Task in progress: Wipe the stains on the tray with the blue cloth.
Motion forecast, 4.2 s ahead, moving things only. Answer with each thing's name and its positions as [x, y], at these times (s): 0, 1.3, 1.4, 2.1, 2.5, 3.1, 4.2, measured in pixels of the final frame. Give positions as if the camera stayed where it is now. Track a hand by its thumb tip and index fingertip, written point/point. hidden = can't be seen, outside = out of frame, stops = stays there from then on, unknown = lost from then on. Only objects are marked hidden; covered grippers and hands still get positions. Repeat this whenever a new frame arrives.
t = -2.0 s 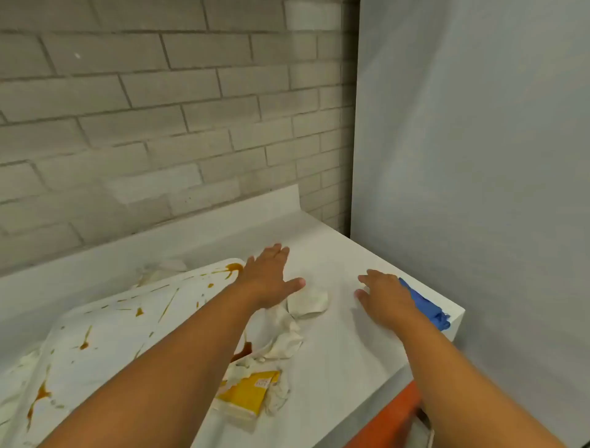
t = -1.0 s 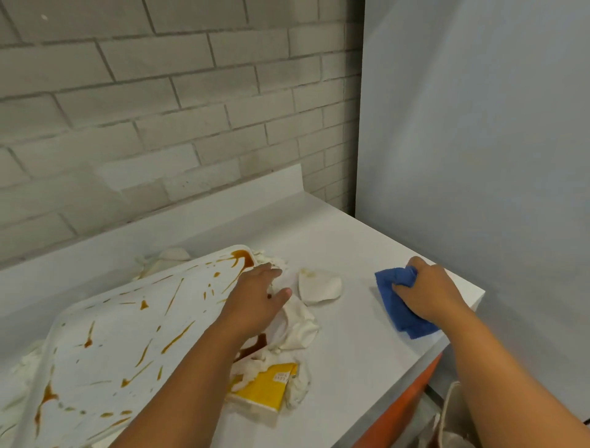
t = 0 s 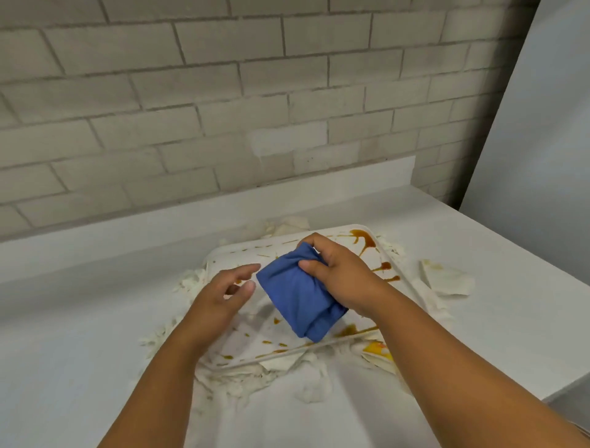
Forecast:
blue cloth: [301, 293] [263, 263] [270, 277] [290, 274] [263, 277] [239, 282] [247, 293]
left hand: [256, 282]/[262, 265] [208, 314]/[212, 318] [210, 316]/[213, 311] [207, 322]/[219, 307] [209, 323]/[218, 300] [210, 321]/[222, 299] [205, 325]/[220, 313]
right hand: [301, 256]/[296, 256] [280, 282]/[271, 281] [273, 319]/[272, 304] [266, 266]/[274, 247] [243, 270]/[245, 253] [225, 276]/[214, 263] [243, 288]/[220, 283]

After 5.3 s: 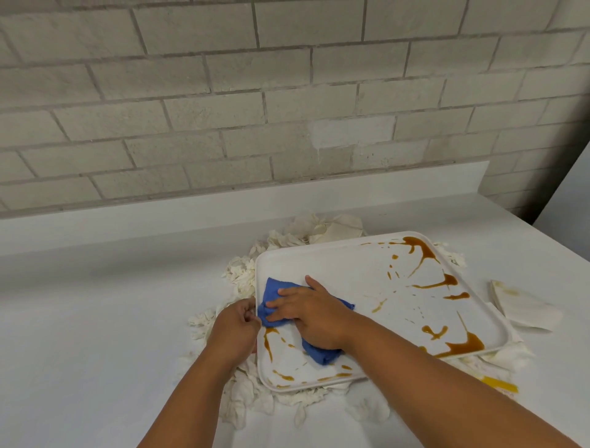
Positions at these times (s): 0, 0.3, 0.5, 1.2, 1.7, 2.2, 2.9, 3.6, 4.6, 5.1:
blue cloth: [302, 318] [312, 309] [302, 325] [302, 344] [312, 317] [301, 345] [327, 344] [334, 339] [345, 304] [313, 349]
left hand: [251, 320]/[268, 308] [253, 317]/[269, 303] [248, 316]/[266, 306] [253, 320]/[267, 315] [256, 314]/[267, 302] [255, 314]/[266, 312] [257, 313]/[264, 311] [258, 313]/[267, 310] [256, 312]/[264, 310] [253, 317]/[259, 317]
right hand: [293, 312]/[266, 312] [304, 311]/[274, 297] [293, 325]/[263, 324] [306, 345]/[279, 358] [324, 332]/[289, 307] [315, 373]/[268, 366] [333, 365]/[305, 373] [351, 362]/[328, 372] [322, 318]/[322, 324] [303, 365]/[269, 356]

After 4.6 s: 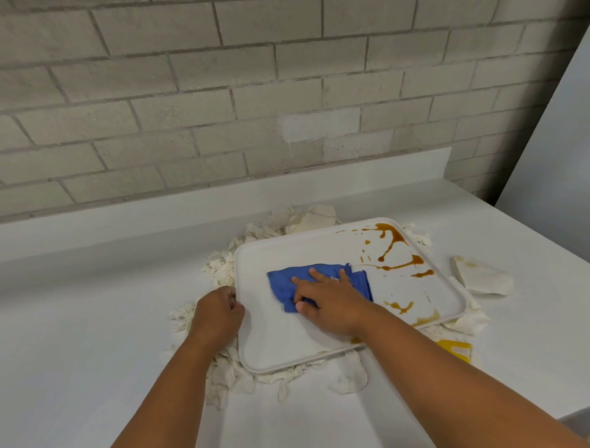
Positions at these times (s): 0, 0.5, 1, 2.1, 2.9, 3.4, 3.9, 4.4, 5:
blue cloth: [318, 286] [289, 329] [336, 322] [361, 279] [362, 261] [362, 270] [357, 265] [287, 286] [379, 266]
white plastic tray: [338, 292] [340, 290] [338, 290] [336, 292] [334, 292] [332, 290] [331, 282] [330, 288] [329, 292]
left hand: [235, 300]/[242, 298] [232, 305]/[238, 306] [233, 303]/[240, 302] [233, 303]/[239, 303] [236, 301]/[241, 297] [237, 289]/[234, 287] [237, 270]/[240, 272] [233, 277]/[242, 277] [232, 286]/[237, 286]
right hand: [297, 301]/[298, 307] [279, 344]/[247, 339] [349, 338]/[318, 338] [368, 292]/[335, 268] [367, 275]/[337, 251] [359, 250]/[345, 247] [343, 277]/[330, 261] [283, 300]/[260, 283] [374, 277]/[356, 256]

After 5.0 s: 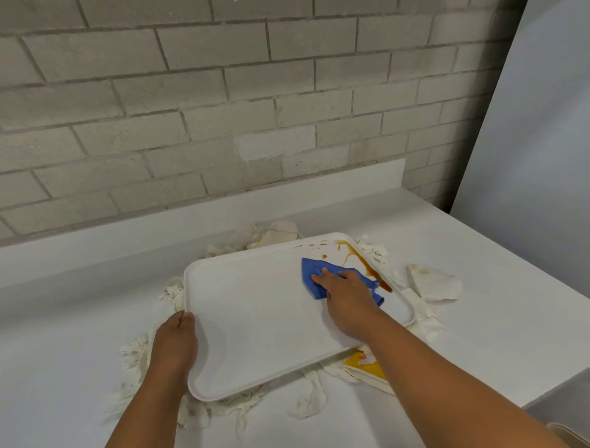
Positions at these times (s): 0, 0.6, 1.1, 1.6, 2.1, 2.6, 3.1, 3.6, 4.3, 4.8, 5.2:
blue cloth: [337, 281] [282, 339] [346, 327] [366, 319] [331, 304] [338, 305] [357, 306] [346, 296] [351, 280] [336, 267] [309, 286]
left hand: [185, 315]/[193, 314] [183, 315]/[189, 314] [184, 319]/[193, 319] [183, 316]/[190, 315] [183, 320]/[195, 326] [183, 320]/[190, 319] [185, 319]/[195, 319] [186, 317]/[194, 317] [189, 317]/[200, 323] [190, 319]/[196, 317] [189, 320]/[195, 318]
right hand: [333, 292]/[315, 272] [302, 344]/[271, 356] [371, 330]/[350, 344] [385, 320]/[370, 332] [319, 329]/[307, 305] [359, 389]/[357, 354] [379, 339]/[378, 313] [373, 309]/[369, 288] [319, 285]/[357, 269] [313, 270]/[331, 252] [300, 299]/[299, 280]

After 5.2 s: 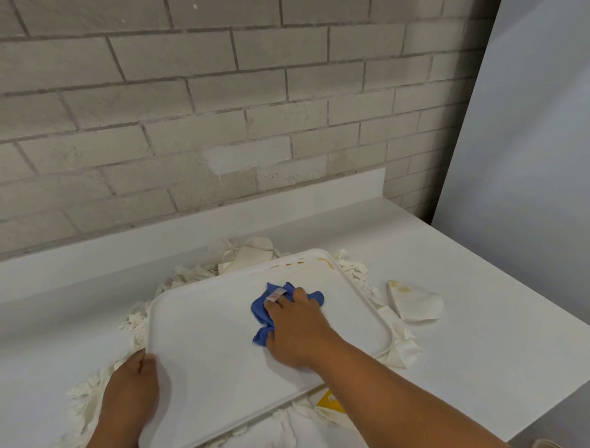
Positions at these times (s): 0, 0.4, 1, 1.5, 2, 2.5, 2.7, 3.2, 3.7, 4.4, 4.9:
blue cloth: [281, 310] [323, 298] [306, 278] [283, 286] [278, 286] [271, 300] [291, 280] [220, 317] [280, 281] [256, 286] [311, 268]
left hand: [146, 356]/[156, 352] [147, 356]/[156, 348] [149, 356]/[160, 347] [148, 355]/[162, 354] [147, 353]/[162, 354] [146, 352]/[157, 355] [146, 353]/[160, 362] [146, 351]/[156, 354] [147, 352]/[163, 359] stops
right hand: [270, 326]/[271, 303] [297, 304]/[330, 282] [296, 288]/[310, 268] [280, 299]/[280, 279] [256, 281]/[264, 275] [267, 302]/[257, 297] [290, 278]/[293, 260] [218, 320]/[204, 314] [273, 293]/[275, 274] [257, 283]/[246, 272] [316, 280]/[317, 254]

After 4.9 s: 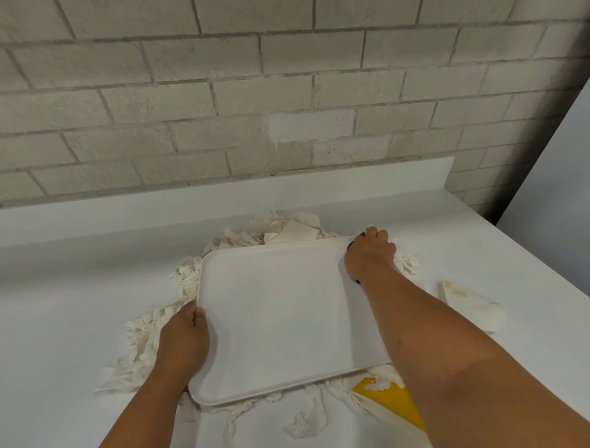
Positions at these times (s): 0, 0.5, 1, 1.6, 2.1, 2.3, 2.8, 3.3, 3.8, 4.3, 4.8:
blue cloth: [358, 253] [285, 254] [281, 262] [299, 287] [292, 275] [293, 269] [285, 273] [249, 278] [348, 263] [375, 280] [413, 315]
left hand: [195, 306]/[209, 316] [198, 304]/[210, 309] [198, 303]/[208, 307] [196, 304]/[206, 319] [196, 304]/[207, 315] [197, 304]/[207, 312] [196, 305]/[209, 311] [196, 305]/[207, 312] [197, 304]/[208, 315] [196, 305]/[208, 312] [196, 306]/[203, 306]
right hand: [362, 266]/[366, 240] [282, 261]/[280, 242] [267, 231]/[266, 248] [304, 233]/[304, 229] [282, 269]/[284, 248] [283, 257]/[313, 246] [268, 272]/[269, 258] [236, 278]/[224, 263] [340, 257]/[333, 243] [370, 277]/[370, 258] [404, 300]/[390, 297]

